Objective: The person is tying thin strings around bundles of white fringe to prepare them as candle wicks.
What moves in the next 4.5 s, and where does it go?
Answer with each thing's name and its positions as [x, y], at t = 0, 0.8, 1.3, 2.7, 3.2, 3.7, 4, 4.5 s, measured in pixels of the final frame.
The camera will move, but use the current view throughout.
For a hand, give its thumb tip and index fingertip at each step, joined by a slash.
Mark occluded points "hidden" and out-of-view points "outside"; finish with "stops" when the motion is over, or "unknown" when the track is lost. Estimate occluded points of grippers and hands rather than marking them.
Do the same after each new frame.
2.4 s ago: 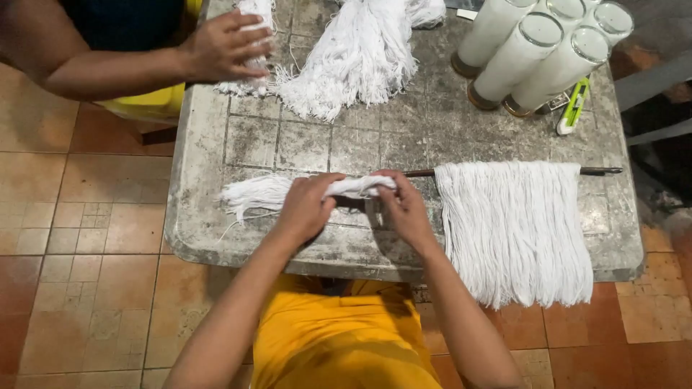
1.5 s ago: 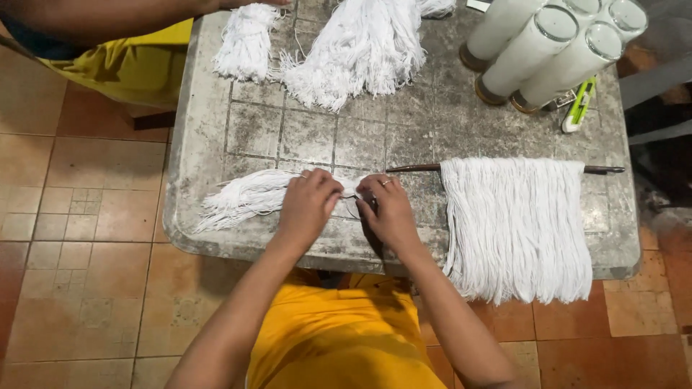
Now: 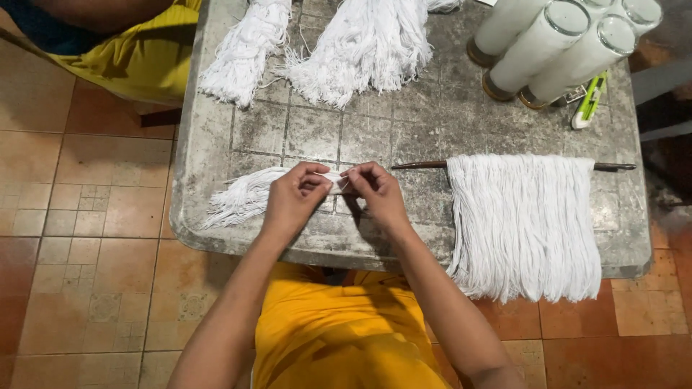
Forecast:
tied bundle of white wick strings: [290, 189] [306, 187] [299, 189] [312, 184] [312, 184] [312, 184] [304, 181] [309, 176]
left hand: [328, 189]/[329, 173] [317, 180]/[326, 173] [314, 196]/[310, 171] [348, 201]/[346, 179] [348, 199]/[348, 177] [353, 196]/[352, 172] [360, 193]/[361, 170] [341, 177]/[343, 159]
right hand: [355, 175]/[354, 173] [396, 169]/[402, 172] [363, 203]/[362, 173] unknown

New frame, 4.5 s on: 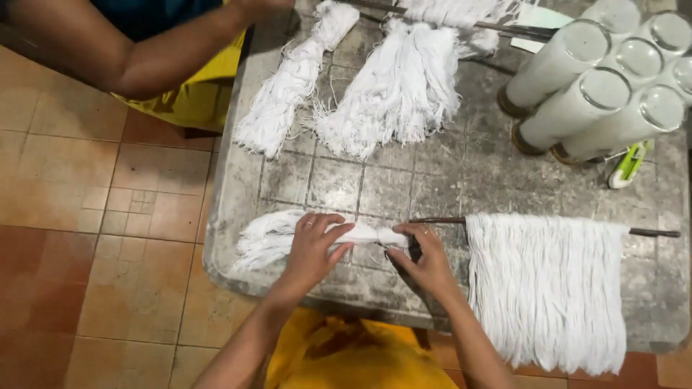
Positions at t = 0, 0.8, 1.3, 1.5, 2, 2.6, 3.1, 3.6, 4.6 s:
tied bundle of white wick strings: [321, 232] [316, 247] stops
thin white string: hidden hidden [372, 280] [372, 280] [364, 281] [369, 291] [377, 299] [375, 300] [364, 299]
left hand: [350, 240]/[352, 224] [362, 268]/[369, 264] [327, 258]/[329, 255] [337, 272]/[342, 268] [354, 284]/[359, 280] [367, 298]/[370, 296] [374, 309]/[377, 302] [372, 309]/[375, 308] [351, 294]/[363, 284]
right hand: [390, 246]/[396, 226] [368, 277]/[377, 252] [406, 266]/[405, 268] [389, 279]/[398, 262] [368, 282]/[366, 285] [365, 302]/[366, 288] [372, 305]/[370, 295] [373, 300]/[370, 287] [362, 312]/[359, 306]

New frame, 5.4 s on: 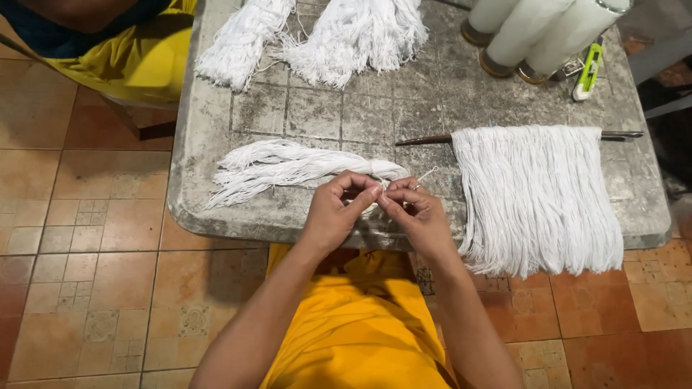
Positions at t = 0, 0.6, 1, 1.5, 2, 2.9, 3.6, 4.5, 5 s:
thin white string: [383, 188] [392, 201] [394, 171] [359, 183] [374, 189] [389, 179] [385, 179] [375, 191] [370, 196]
left hand: [380, 190]/[378, 184] [368, 200]/[379, 201] [319, 173]/[318, 174] [348, 191]/[348, 190] [382, 186]/[383, 182] [386, 177]/[381, 179] [384, 182]/[382, 180] [370, 180]/[356, 176] [364, 175]/[350, 168]
right hand: [378, 204]/[374, 201] [411, 170]/[409, 174] [464, 173]/[467, 172] [367, 184]/[369, 179] [385, 194]/[384, 185] [391, 181]/[395, 179] [392, 179]/[387, 185] [389, 187]/[385, 194] [384, 191]/[381, 191]

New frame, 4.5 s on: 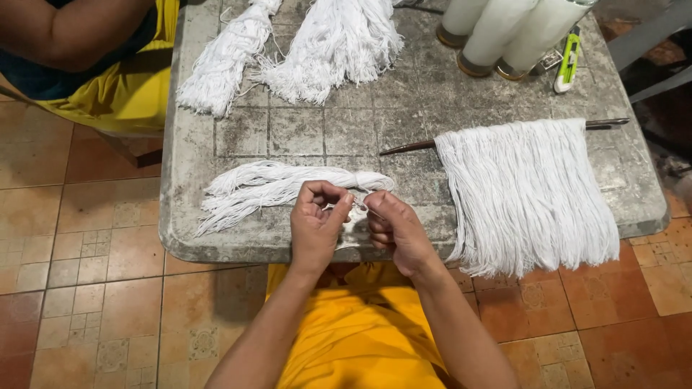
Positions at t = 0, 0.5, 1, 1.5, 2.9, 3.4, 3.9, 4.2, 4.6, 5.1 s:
thin white string: [358, 205] [353, 211] [352, 228] [356, 227] [354, 231] [345, 222] [345, 219] [352, 213] [343, 226] [342, 221]
left hand: [350, 196]/[337, 193] [344, 192]/[329, 186] [352, 199]/[345, 175] [351, 210]/[351, 182] [344, 206]/[349, 213] [347, 210]/[342, 196] [346, 212]/[332, 195] [352, 218]/[342, 203] [337, 210]/[331, 196] [334, 213]/[319, 195]
right hand: [371, 201]/[368, 208] [365, 206]/[363, 206] [356, 212]/[357, 210] [372, 213]/[369, 223] [379, 207]/[355, 198] [356, 210]/[356, 212] [358, 208]/[361, 205] [358, 208]/[359, 207] [357, 213]/[357, 216] [342, 219]/[339, 215]

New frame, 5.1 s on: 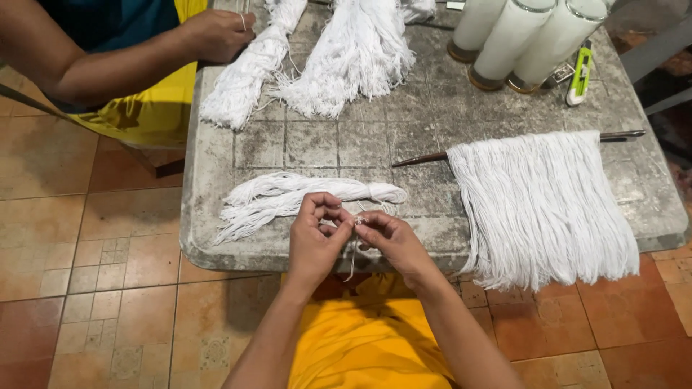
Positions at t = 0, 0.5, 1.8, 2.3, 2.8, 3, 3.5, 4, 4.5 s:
thin white string: [356, 230] [353, 229] [369, 238] [363, 232] [359, 230] [354, 223] [366, 216] [370, 217] [362, 214]
left hand: [349, 223]/[334, 205] [354, 228]/[346, 215] [343, 217]/[343, 202] [344, 222]/[344, 225] [334, 202]/[339, 211] [349, 210]/[351, 218] [361, 215]/[348, 179] [373, 218]/[370, 206] [361, 218]/[358, 202]
right hand: [357, 229]/[353, 224] [363, 216]/[357, 225] [368, 225]/[371, 218] [372, 242]/[372, 230] [387, 254]/[384, 213] [362, 236]/[362, 221] [370, 215]/[372, 214] [373, 218]/[374, 218] [385, 202]/[372, 204]

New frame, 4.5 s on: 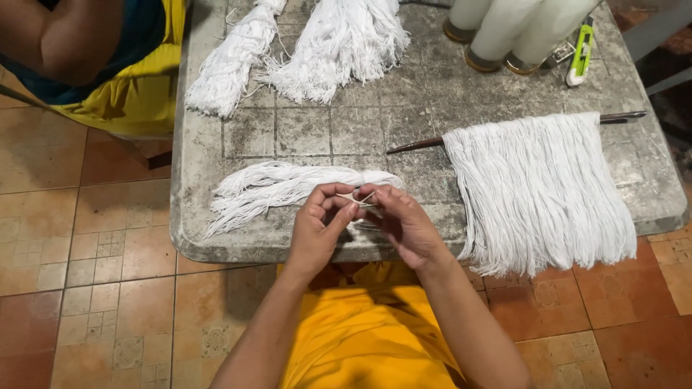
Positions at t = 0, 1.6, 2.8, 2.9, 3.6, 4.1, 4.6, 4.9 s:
thin white string: [357, 202] [369, 213] hidden hidden hidden hidden hidden hidden
right hand: [379, 189]/[366, 193] [402, 187]/[402, 176] [390, 203]/[399, 198] [395, 212]/[404, 207] [393, 188]/[401, 181] [392, 193]/[399, 193] [401, 189]/[408, 184] [393, 190]/[398, 187]

